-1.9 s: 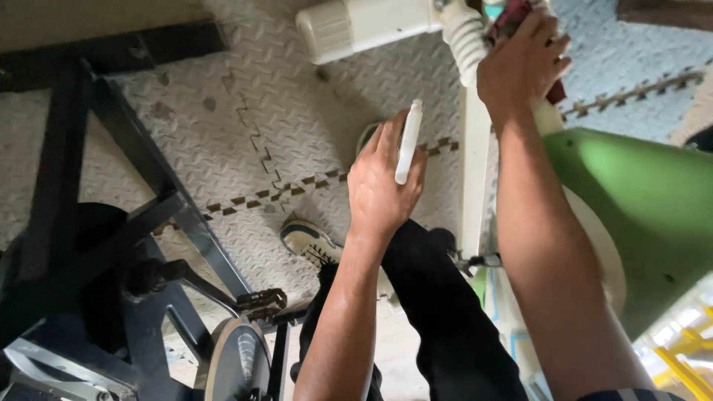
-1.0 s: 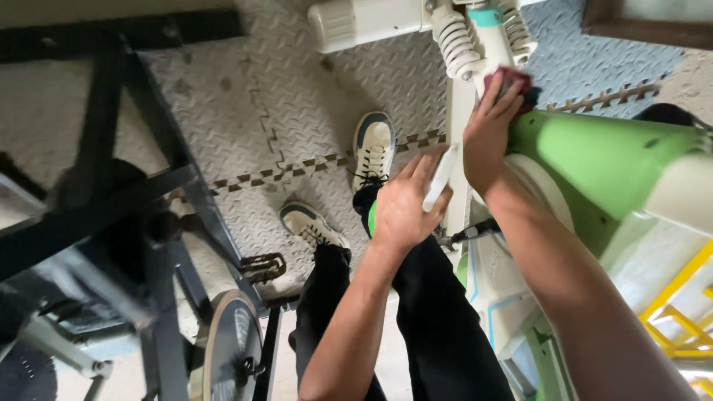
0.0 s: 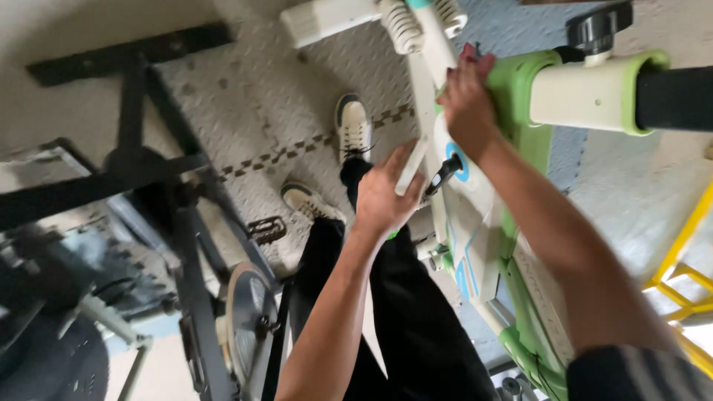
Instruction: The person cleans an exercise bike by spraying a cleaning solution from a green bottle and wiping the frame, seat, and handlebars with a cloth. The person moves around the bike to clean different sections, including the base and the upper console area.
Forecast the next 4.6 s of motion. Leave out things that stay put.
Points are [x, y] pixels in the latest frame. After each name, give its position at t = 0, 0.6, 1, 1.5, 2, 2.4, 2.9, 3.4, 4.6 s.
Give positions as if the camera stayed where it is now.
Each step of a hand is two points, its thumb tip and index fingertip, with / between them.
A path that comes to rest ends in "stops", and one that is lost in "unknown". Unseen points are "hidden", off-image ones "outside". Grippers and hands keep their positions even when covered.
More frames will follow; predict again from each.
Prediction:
green spray bottle with white nozzle: [399, 195] [405, 228] [426, 235] [464, 264] [500, 314] outside outside hidden hidden
dark red cloth: [472, 65] [525, 50] [551, 79] [590, 113] [654, 78] outside outside hidden outside
left hand: [417, 177]/[410, 144] [423, 196]/[423, 161] [449, 202]/[449, 165] [499, 237]/[504, 193] [539, 281]/[549, 231] [565, 379]/[587, 327] unknown
right hand: [443, 106]/[447, 84] [488, 67]/[507, 37] [518, 105]/[526, 63] [578, 145]/[567, 113] [614, 138]/[593, 95] [696, 167]/[677, 93] outside unknown

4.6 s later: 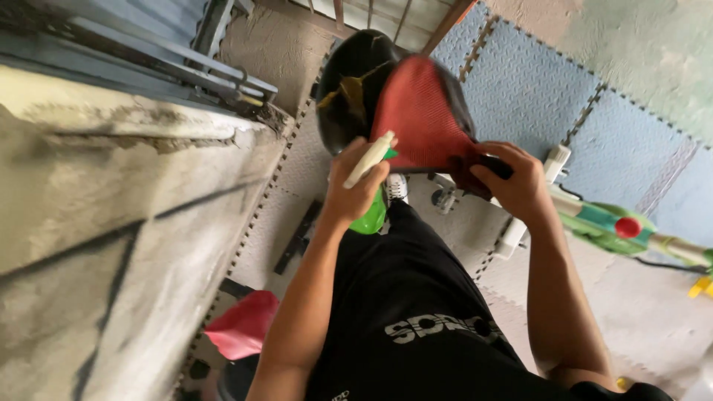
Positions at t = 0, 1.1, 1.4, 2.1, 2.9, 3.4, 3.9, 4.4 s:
green spray bottle with white nozzle: [369, 192] [326, 153] [334, 147] [326, 168] [324, 171] [325, 165] [329, 169] [294, 201]
dark red cloth: [474, 174] [411, 76] [411, 48] [383, 64] [369, 66] [357, 35] [351, 31] [346, 26]
red and black seat cover: [421, 120] [341, 195] [352, 181] [355, 178] [354, 179] [356, 171] [359, 169] [329, 178]
left hand: [381, 161]/[389, 141] [366, 122]/[366, 123] [367, 118]/[368, 115] [339, 136]/[344, 110] [333, 136]/[329, 107] [334, 132]/[325, 101] [336, 142]/[339, 129] [299, 171]/[300, 160]
right hand: [477, 168]/[480, 146] [396, 47]/[396, 54] [415, 45]/[412, 42] [369, 73]/[392, 53] [356, 90]/[362, 48] [355, 31]/[350, 29] [329, 52]/[328, 50] [310, 89]/[315, 82]

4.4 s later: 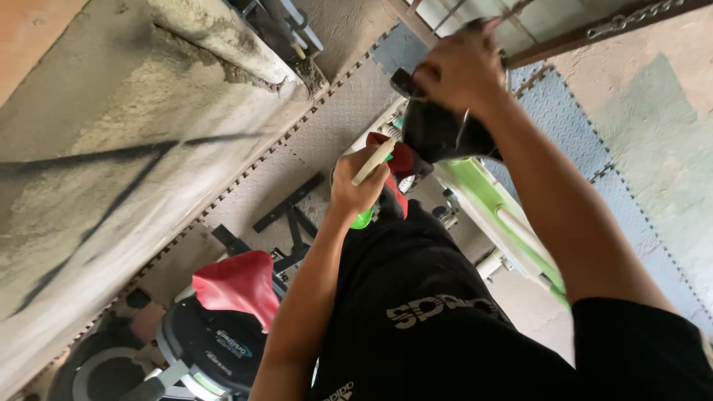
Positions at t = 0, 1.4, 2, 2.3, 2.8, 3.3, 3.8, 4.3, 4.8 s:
green spray bottle with white nozzle: [365, 189] [377, 196] [436, 183] [437, 183] [578, 210] [448, 175] [439, 186] [431, 201] [408, 173]
dark red cloth: [481, 36] [506, 128] [511, 113] [512, 101] [619, 118] [572, 139] [601, 139] [563, 202] [526, 116]
red and black seat cover: [396, 176] [391, 207] [436, 189] [439, 191] [565, 182] [502, 130] [498, 124] [498, 128] [472, 108]
left hand: [383, 162]/[387, 152] [412, 179]/[426, 170] [469, 157]/[471, 146] [467, 153]/[465, 152] [613, 206]/[617, 207] [478, 150]/[488, 135] [472, 156]/[483, 113] [460, 183]/[473, 125] [443, 150]/[456, 108]
right hand: [415, 81]/[418, 75] [486, 162]/[486, 128] [496, 98]/[514, 87] [501, 130]/[523, 94] [626, 128]/[628, 105] [576, 148]/[583, 127] [591, 156]/[620, 137] [551, 204]/[571, 204] [530, 134]/[545, 119]

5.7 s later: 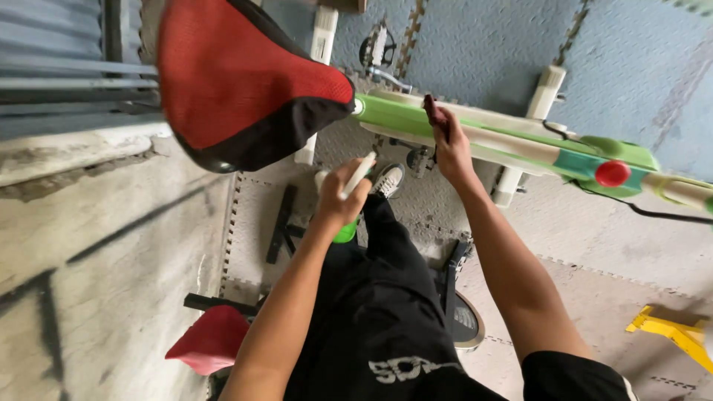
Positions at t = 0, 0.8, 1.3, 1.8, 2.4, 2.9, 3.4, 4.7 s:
green spray bottle with white nozzle: [349, 203] [347, 155] [372, 141] [397, 151] [414, 154] [425, 158] [443, 165] [487, 181]
dark red cloth: [436, 117] [387, 101] [419, 124] [434, 142] [461, 152] [428, 147] [441, 151] [490, 161]
left hand: [362, 180]/[368, 161] [356, 139]/[361, 131] [385, 132]/[388, 124] [410, 144]/[413, 136] [422, 152]/[430, 142] [432, 159]/[440, 153] [452, 167]/[456, 160] [493, 182]/[502, 180]
right hand: [436, 124]/[439, 109] [383, 117]/[386, 95] [414, 141]/[423, 125] [438, 143]/[456, 149] [483, 159]/[490, 163] [428, 161]/[428, 148] [442, 150]/[448, 153] [492, 165]/[497, 162]

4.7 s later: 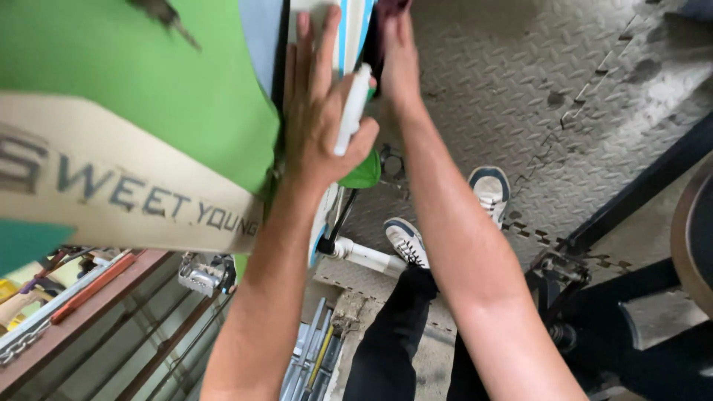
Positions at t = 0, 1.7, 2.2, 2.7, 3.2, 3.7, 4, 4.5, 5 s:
green spray bottle with white nozzle: [356, 139] [343, 245] [315, 283] [239, 354] [224, 379] outside outside outside outside
dark red cloth: [384, 25] [321, 97] [302, 107] [177, 184] [204, 230] [249, 208] [287, 75] [276, 188] [289, 262]
left hand: [364, 114]/[363, 83] [345, 231]/[345, 199] [318, 271]/[316, 244] [236, 325]/[212, 315] [225, 365]/[219, 342] [185, 399]/[172, 385] outside [200, 399]/[187, 380] outside/[205, 394]
right hand: [389, 24]/outside [335, 140]/[301, 117] [319, 158]/[301, 149] [216, 166]/[192, 160] [189, 275]/[198, 204] [231, 227]/[241, 175] [284, 37]/[275, 51] [266, 218]/[269, 179] [292, 291]/[285, 260]

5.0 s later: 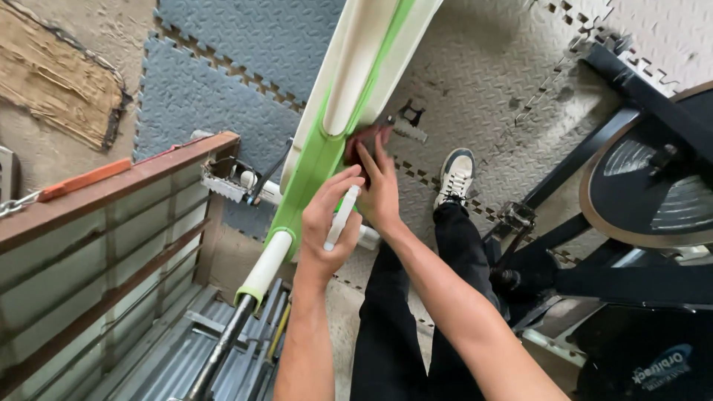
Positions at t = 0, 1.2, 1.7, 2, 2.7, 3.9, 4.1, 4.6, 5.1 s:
green spray bottle with white nozzle: [342, 221] [410, 282] outside hidden hidden hidden hidden hidden hidden
dark red cloth: [365, 145] [491, 118] [643, 259] outside outside hidden hidden hidden hidden
left hand: [354, 211]/[359, 180] [414, 256]/[428, 198] unknown
right hand: [357, 176]/[365, 141] [525, 113]/[502, 64] [662, 269]/[662, 243] outside outside unknown

